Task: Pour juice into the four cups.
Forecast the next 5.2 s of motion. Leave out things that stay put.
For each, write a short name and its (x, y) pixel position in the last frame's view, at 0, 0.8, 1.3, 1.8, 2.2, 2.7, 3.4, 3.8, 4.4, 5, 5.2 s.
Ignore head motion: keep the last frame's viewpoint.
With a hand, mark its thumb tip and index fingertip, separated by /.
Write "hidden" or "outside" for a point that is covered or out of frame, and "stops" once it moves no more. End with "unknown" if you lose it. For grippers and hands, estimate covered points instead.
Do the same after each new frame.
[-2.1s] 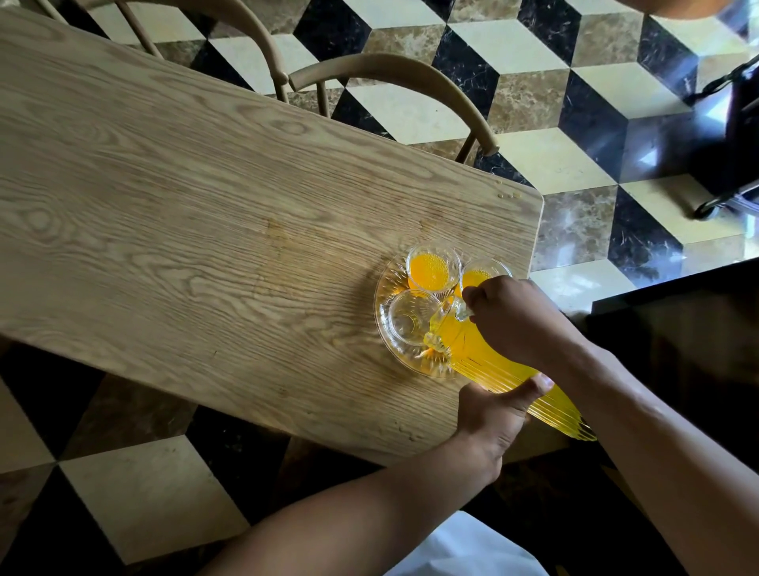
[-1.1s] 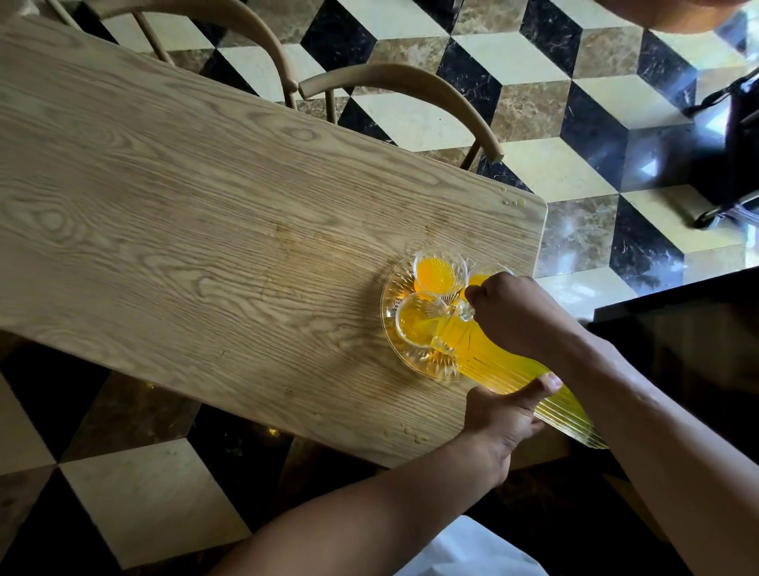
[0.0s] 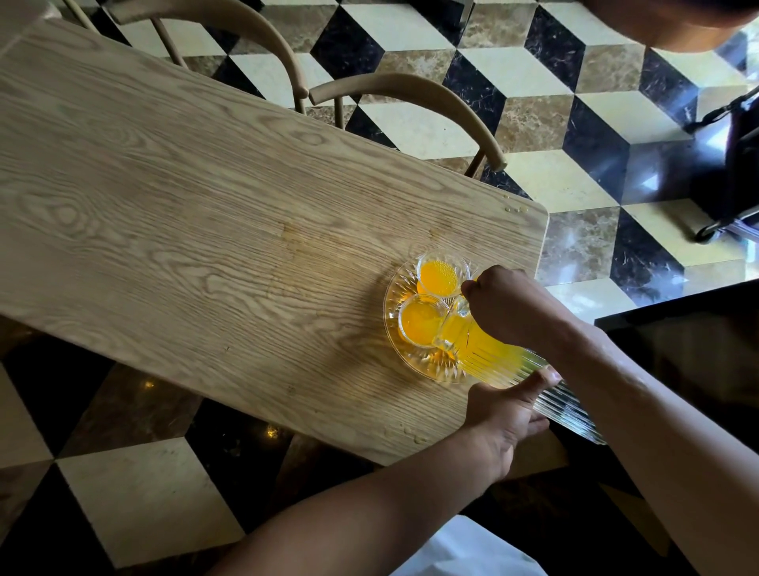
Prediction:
ribbed glass pitcher: (512, 368) (511, 365) (542, 390) (560, 399) (562, 398) (569, 391) (567, 391) (575, 395) (586, 386) (439, 191) (377, 158)
left hand: (575, 381)/(545, 390) (581, 383)/(531, 385) (597, 407)/(528, 423) (627, 415)/(571, 429) (635, 420)/(580, 428) (630, 409)/(586, 423) (623, 407)/(582, 416) (643, 408)/(584, 411) (621, 437)/(550, 400) (449, 281)/(410, 226) (379, 240)/(363, 189)
right hand: (470, 281)/(483, 310) (469, 278)/(487, 308) (506, 295)/(511, 327) (519, 300)/(533, 334) (517, 298)/(535, 334) (511, 298)/(519, 324) (518, 303)/(519, 319) (525, 300)/(524, 315) (659, 309)/(625, 351) (515, 116)/(490, 139) (401, 101)/(383, 135)

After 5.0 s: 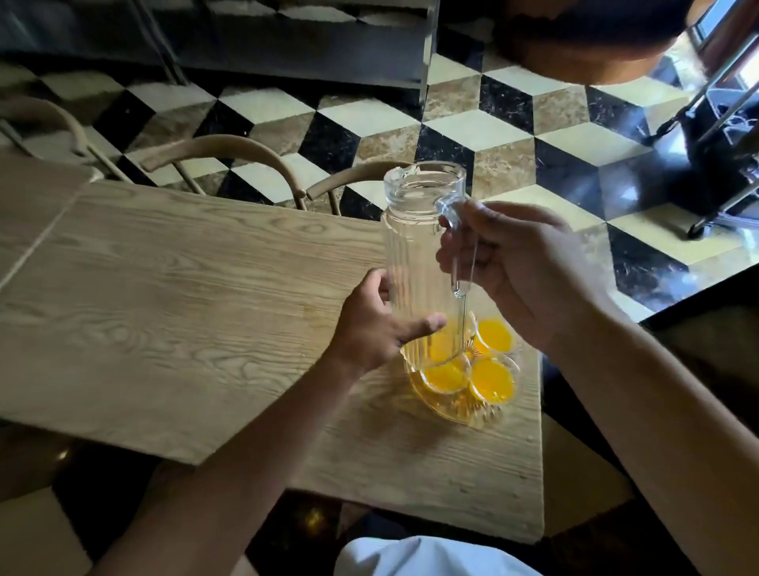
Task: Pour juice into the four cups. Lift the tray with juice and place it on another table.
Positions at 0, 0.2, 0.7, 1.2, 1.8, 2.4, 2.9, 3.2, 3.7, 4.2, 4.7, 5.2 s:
ribbed glass pitcher: (427, 264) (374, 248) (358, 280) (358, 285) (352, 291) (348, 299) stops
left hand: (452, 331)/(411, 291) (387, 308)/(366, 268) (354, 329)/(351, 289) (355, 324)/(361, 292) (337, 348)/(340, 288) (314, 348)/(301, 316) (383, 396)/(383, 379) (398, 377)/(398, 358) (381, 353)/(385, 340) (395, 345)/(394, 338) (402, 346)/(400, 343) (398, 348)/(404, 346)
right hand: (467, 210)/(453, 227) (384, 213)/(376, 239) (346, 308)/(339, 299) (341, 314)/(336, 307) (343, 327)/(346, 318) (479, 347)/(478, 337) (558, 388)/(558, 378) (549, 388)/(552, 381) (526, 377)/(534, 372) (521, 365)/(523, 373) stops

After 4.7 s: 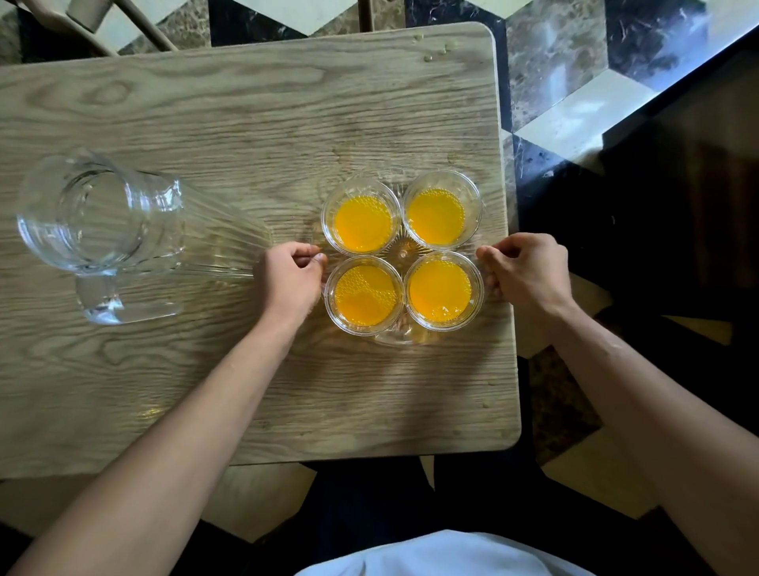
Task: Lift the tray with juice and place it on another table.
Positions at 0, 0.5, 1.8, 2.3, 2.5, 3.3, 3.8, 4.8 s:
round clear glass tray: (401, 260) (402, 260) (411, 345) (369, 456) (314, 512) outside outside outside
clear plastic cup: (362, 220) (362, 220) (358, 288) (287, 410) (229, 475) outside outside outside
clear plastic cup: (439, 213) (439, 213) (456, 273) (381, 367) (308, 421) outside outside outside
clear plastic cup: (364, 295) (364, 295) (369, 371) (338, 480) (297, 532) outside outside outside
clear plastic cup: (441, 290) (441, 290) (466, 363) (429, 446) (378, 486) outside outside outside
left hand: (318, 256)/(316, 251) (314, 260)/(321, 254) (303, 331)/(314, 331) (259, 465)/(271, 465) (227, 520)/(230, 530) outside outside outside
right hand: (480, 247)/(483, 261) (483, 245)/(486, 260) (510, 306)/(514, 321) (457, 363)/(472, 376) (398, 391)/(418, 405) (26, 547)/(54, 545) outside outside

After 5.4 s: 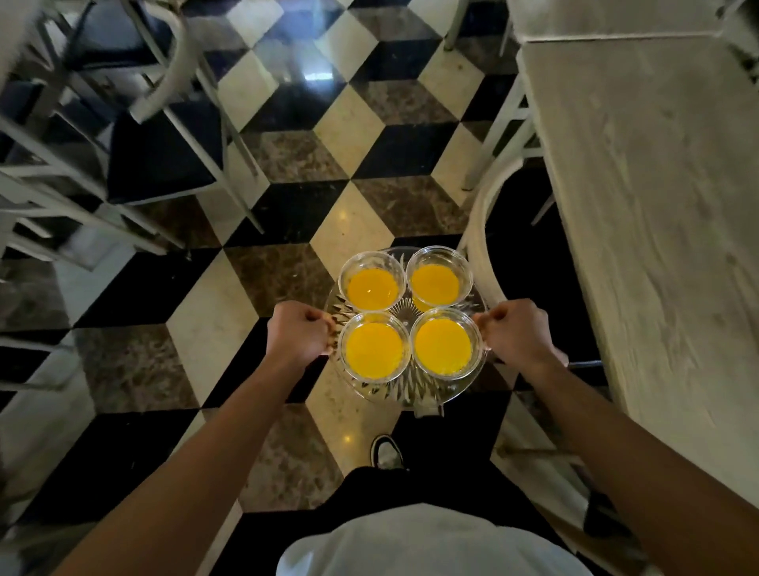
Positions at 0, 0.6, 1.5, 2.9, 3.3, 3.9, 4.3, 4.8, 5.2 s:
round clear glass tray: (404, 328) (396, 191) (379, 51) outside outside outside outside outside outside
clear plastic cup: (372, 284) (364, 163) (362, 33) outside outside outside outside outside outside
clear plastic cup: (438, 280) (418, 149) (404, 20) outside outside outside outside outside outside
clear plastic cup: (374, 348) (367, 211) (357, 65) outside outside outside outside outside outside
clear plastic cup: (445, 344) (424, 200) (402, 54) outside outside outside outside outside outside
left hand: (314, 328)/(332, 329) (329, 194)/(335, 192) (323, 53)/(331, 49) outside outside outside outside outside outside
right hand: (477, 312)/(485, 326) (455, 174)/(458, 186) (427, 51)/(429, 61) outside outside outside outside outside outside

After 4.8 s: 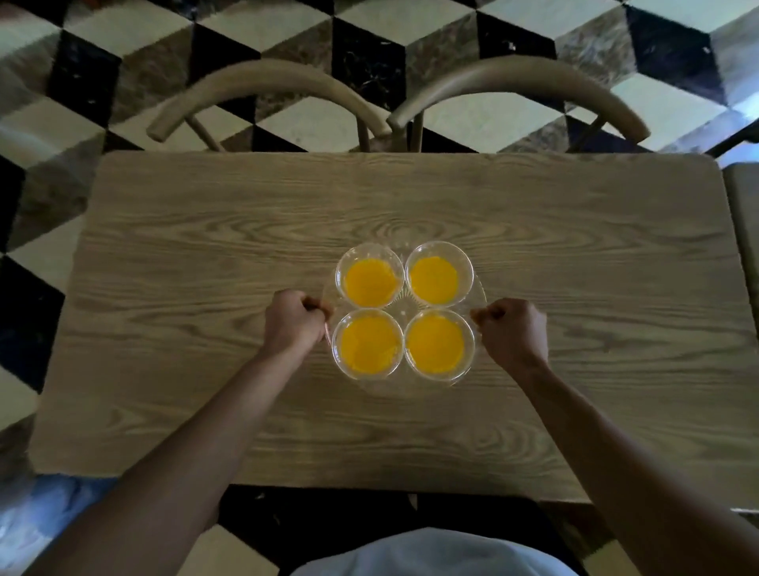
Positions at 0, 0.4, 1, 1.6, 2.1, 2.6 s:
round clear glass tray: (403, 318) (394, 309) (386, 305) (388, 304) stops
clear plastic cup: (370, 278) (367, 273) (361, 272) (360, 272) (359, 269) (360, 264)
clear plastic cup: (438, 276) (431, 277) (422, 276) (422, 275) (420, 271) (420, 267)
clear plastic cup: (368, 344) (358, 334) (352, 331) (352, 330) (352, 327) (355, 322)
clear plastic cup: (439, 344) (424, 341) (415, 337) (416, 335) (415, 332) (415, 328)
left hand: (316, 316)/(330, 312) (308, 303)/(326, 297) (307, 300)/(321, 294) (305, 302)/(323, 295) (324, 290)/(317, 291) (305, 276)/(300, 277)
right hand: (475, 309)/(478, 326) (462, 308)/(465, 325) (453, 304)/(455, 321) (452, 304)/(455, 320) (449, 300)/(454, 323) (451, 302)/(460, 320)

